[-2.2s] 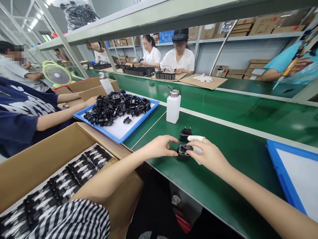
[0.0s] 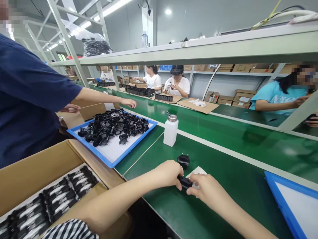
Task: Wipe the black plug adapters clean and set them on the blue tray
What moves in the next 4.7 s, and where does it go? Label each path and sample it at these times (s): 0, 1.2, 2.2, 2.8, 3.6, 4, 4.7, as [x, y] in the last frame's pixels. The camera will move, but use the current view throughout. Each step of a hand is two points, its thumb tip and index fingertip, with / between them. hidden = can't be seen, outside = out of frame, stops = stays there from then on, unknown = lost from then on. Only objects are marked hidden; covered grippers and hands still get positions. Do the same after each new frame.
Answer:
black two-pin plug adapter: [183, 161] [192, 161] hidden hidden hidden hidden hidden
black adapter housing: [185, 185] [190, 168] hidden hidden hidden hidden hidden
black two-pin adapter cap: [185, 181] [191, 163] hidden hidden hidden hidden hidden
white wiping cloth: [197, 175] [197, 175] [197, 175] [197, 175] [200, 179] [200, 180] [198, 186]
left hand: [181, 189]/[180, 179] [178, 173]/[174, 165] [182, 169]/[175, 161] [183, 168]/[175, 163] [199, 169]/[194, 168] [202, 171]/[201, 172] [211, 186]/[208, 169]
right hand: [189, 189]/[188, 187] [189, 177]/[189, 156] unknown

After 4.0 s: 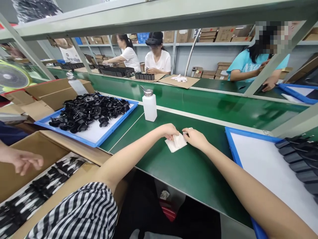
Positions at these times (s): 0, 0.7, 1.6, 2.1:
left hand: [177, 135]/[177, 136] [182, 144]/[182, 133] unknown
right hand: [185, 133]/[181, 132] [185, 135]/[182, 132] [182, 136]/[181, 135] [174, 137]/[175, 138]

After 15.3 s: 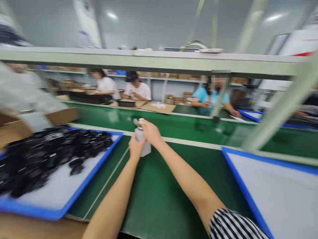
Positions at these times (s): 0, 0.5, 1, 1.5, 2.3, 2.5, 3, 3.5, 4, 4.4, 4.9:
white wiping cloth: [142, 121] [136, 120] [135, 122] [133, 124] [177, 131] [179, 130] [179, 131] [172, 143] [143, 157] [144, 162] [163, 154]
black adapter housing: hidden hidden hidden hidden [168, 130] [168, 130] [169, 139] [151, 163] [143, 163] [142, 164] [148, 164]
left hand: [143, 135]/[139, 132] [141, 135]/[138, 133] [141, 135]/[137, 132] [142, 135]/[138, 133] [167, 143]/[166, 138] [171, 141]/[170, 137] [170, 146]/[174, 143] [152, 171]/[150, 169] [149, 166]/[148, 161] stops
right hand: [141, 125]/[138, 123] [143, 122]/[139, 119] [142, 124]/[137, 120] [142, 125]/[136, 123] [180, 127]/[179, 124] [181, 130]/[181, 127] [181, 131]/[180, 128] [175, 139]/[173, 137] [149, 157]/[143, 156] [153, 164]/[145, 163] [168, 148]/[164, 148]

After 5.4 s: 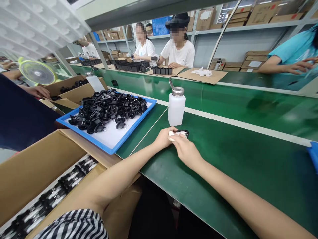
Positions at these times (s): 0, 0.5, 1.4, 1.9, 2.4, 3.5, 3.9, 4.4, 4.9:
white wiping cloth: [176, 135] [204, 139] stops
black adapter housing: [183, 134] [181, 136] [181, 136] [183, 136] [183, 135] [184, 134] [183, 135] [221, 142] outside
black two-pin adapter cap: hidden hidden [183, 130] [183, 131] [183, 131] [183, 131] [184, 130] [222, 137] outside
left hand: [176, 138]/[178, 134] [156, 128]/[155, 124] [174, 131]/[183, 126] [181, 139]/[181, 129] [180, 138]/[179, 131] [179, 139]/[178, 132] [178, 140]/[177, 134] [181, 146]/[182, 139] [182, 143]/[182, 141]
right hand: [174, 141]/[167, 141] [210, 122]/[211, 118] [185, 131]/[182, 126] [183, 133]/[181, 127] [183, 135]/[181, 129] [183, 137]/[184, 134] [183, 136]/[183, 133] [225, 144]/[228, 142] outside

